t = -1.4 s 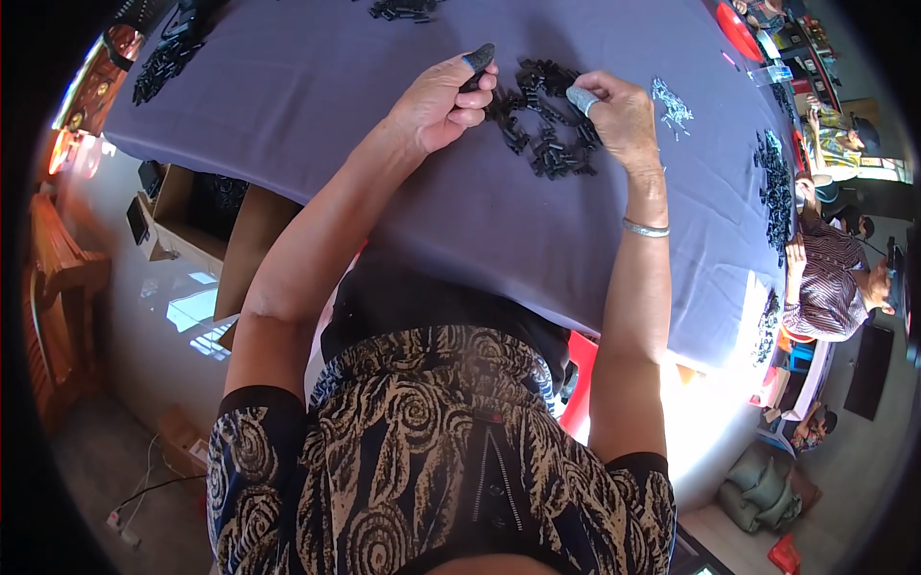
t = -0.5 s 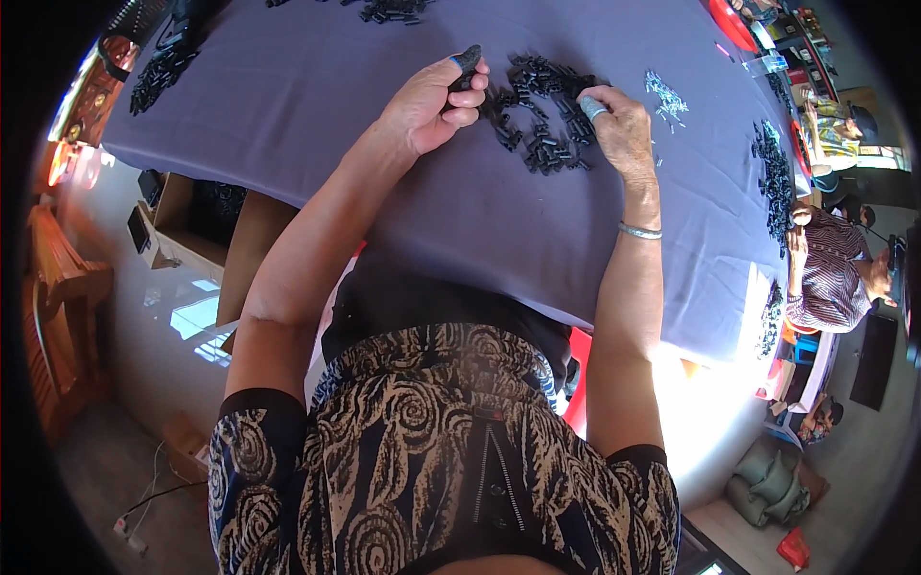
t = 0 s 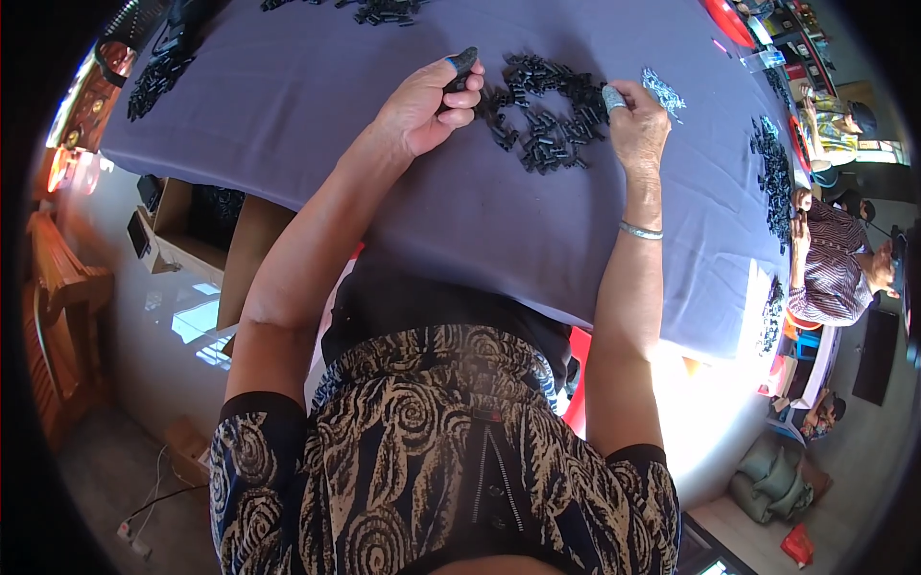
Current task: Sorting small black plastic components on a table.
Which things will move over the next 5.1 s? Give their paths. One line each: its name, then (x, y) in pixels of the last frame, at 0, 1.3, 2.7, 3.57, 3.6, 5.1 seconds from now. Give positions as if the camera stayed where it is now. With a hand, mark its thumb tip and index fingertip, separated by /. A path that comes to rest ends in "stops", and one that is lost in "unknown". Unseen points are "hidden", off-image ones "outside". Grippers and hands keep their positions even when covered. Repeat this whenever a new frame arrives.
small bunch of black plastic components: hidden hidden (560, 112) (487, 77) (485, 79) hidden
left hand: (465, 61)/(476, 70) (464, 60)/(479, 69) (468, 59)/(484, 70) (460, 62)/(482, 64) (459, 61)/(482, 64) (269, 260)/(266, 271)
right hand: (609, 92)/(611, 86) (577, 125)/(582, 116) (561, 118)/(561, 104) (489, 86)/(492, 72) (487, 86)/(490, 73) (617, 124)/(617, 119)

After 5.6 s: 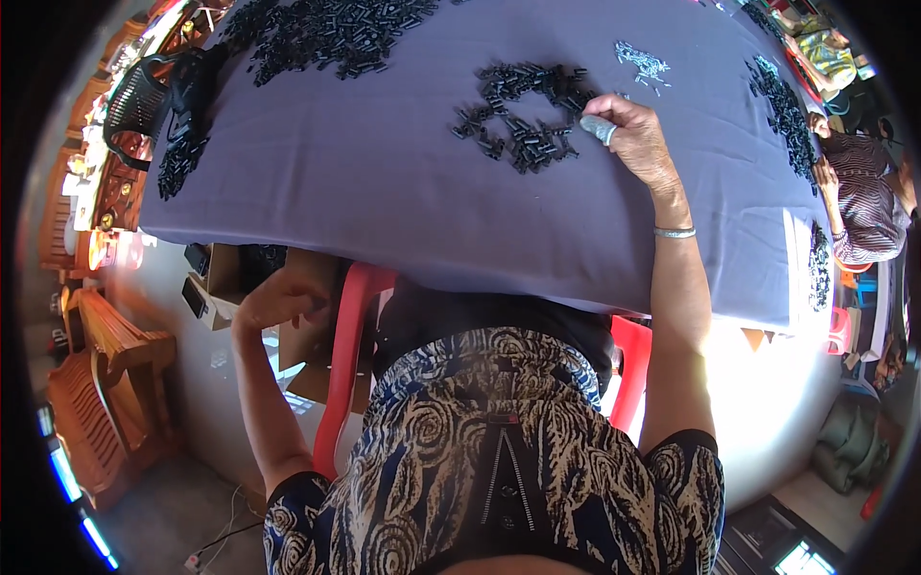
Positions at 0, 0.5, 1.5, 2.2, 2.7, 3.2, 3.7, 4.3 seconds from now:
small pale blue pin: hidden hidden hidden hidden hidden (628, 121) (549, 119) (535, 126)
left hand: (313, 304)/(327, 301) (413, 145)/(430, 109) (482, 147)/(512, 123) (504, 149)/(520, 138) (504, 154)/(516, 136) (500, 152)/(518, 134) (494, 135)/(526, 121) (509, 138)/(525, 112)
right hand: (586, 121)/(587, 116) (546, 138)/(546, 126) (590, 108)/(588, 99) (676, 105)/(673, 96) (646, 127)/(646, 119) (640, 123)/(644, 116) (557, 123)/(556, 118) (544, 127)/(539, 119)

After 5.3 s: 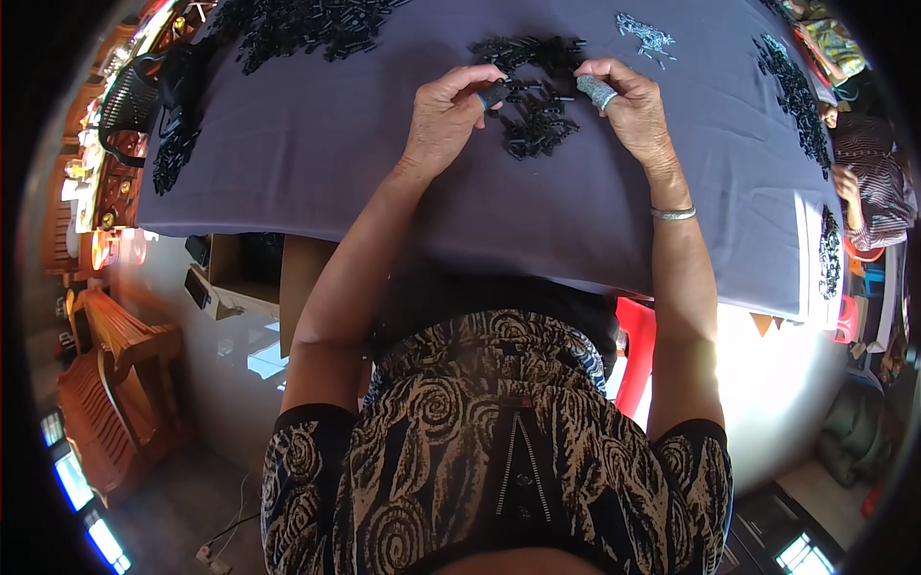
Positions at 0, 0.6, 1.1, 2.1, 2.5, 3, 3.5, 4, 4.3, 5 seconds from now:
small black plastic tube: (505, 81) (509, 84) (516, 94) (538, 105) (535, 102) stops
left hand: (480, 97)/(504, 76) (480, 101)/(508, 81) (485, 107)/(519, 83) (497, 118)/(534, 98) (498, 121)/(535, 98) (496, 121)/(527, 104) (495, 118)/(523, 100) (503, 114)/(527, 93) (501, 120)/(527, 96) (507, 119)/(530, 103)
right hand: (584, 84)/(577, 73) (568, 119)/(565, 112) (566, 120)/(569, 114) (550, 104)/(545, 100) (546, 102)/(542, 104) (550, 107)/(535, 104) (543, 107)/(531, 104) (541, 99)/(536, 97) unknown

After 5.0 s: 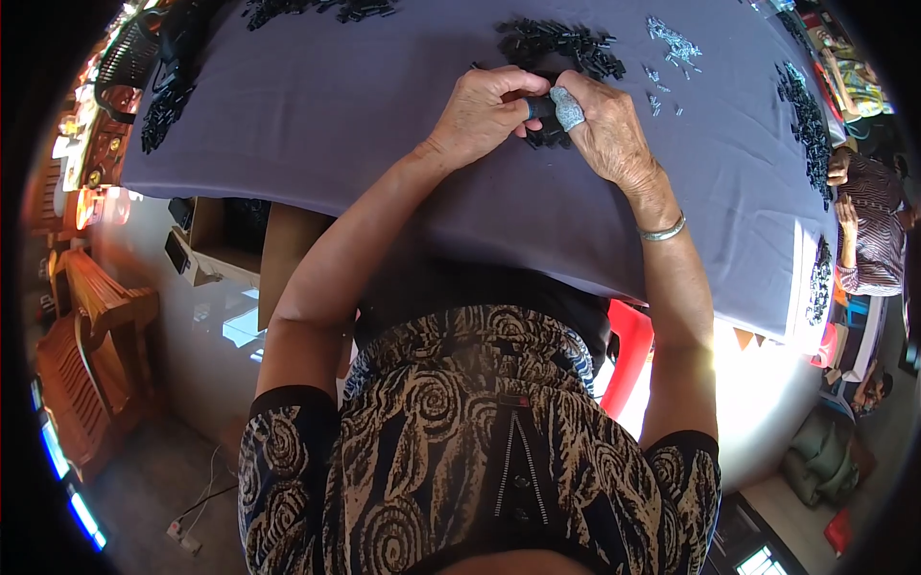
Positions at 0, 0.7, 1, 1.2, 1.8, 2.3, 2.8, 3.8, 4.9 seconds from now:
left hand: (524, 104)/(551, 92) (519, 96)/(548, 80) (540, 98)/(556, 81) (555, 105)/(563, 88) (555, 119)/(571, 108) (533, 90)/(547, 106) (527, 78)/(548, 92) (439, 76)/(456, 61) (438, 93)/(439, 73)
right hand: (568, 107)/(567, 94) (572, 78)/(570, 99) (597, 63)/(557, 101) (570, 79)/(553, 119) (533, 109)/(546, 140) (539, 85)/(541, 128) (531, 88)/(535, 125) (619, 99)/(616, 93) (601, 99)/(601, 90)

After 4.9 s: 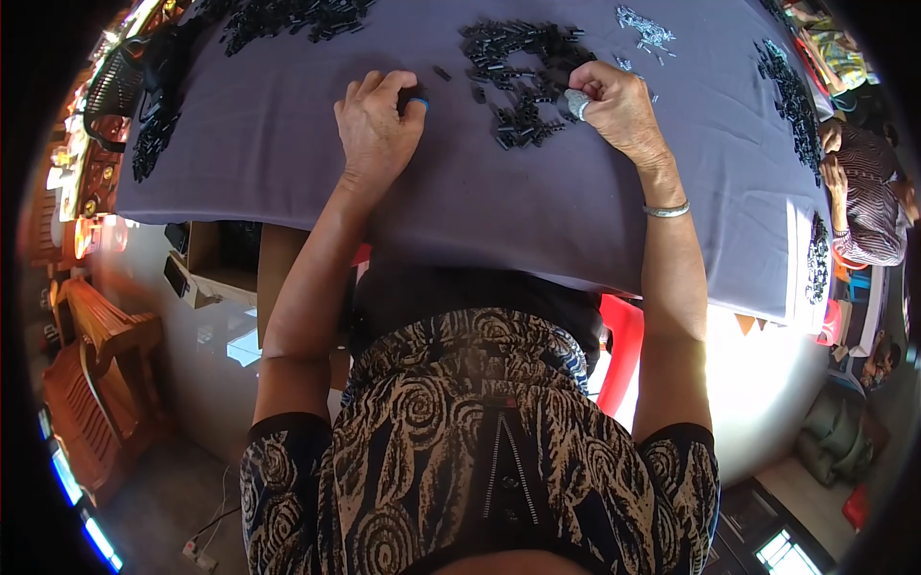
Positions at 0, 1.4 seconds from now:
left hand: (412, 104)/(412, 84) (405, 93)/(433, 76)

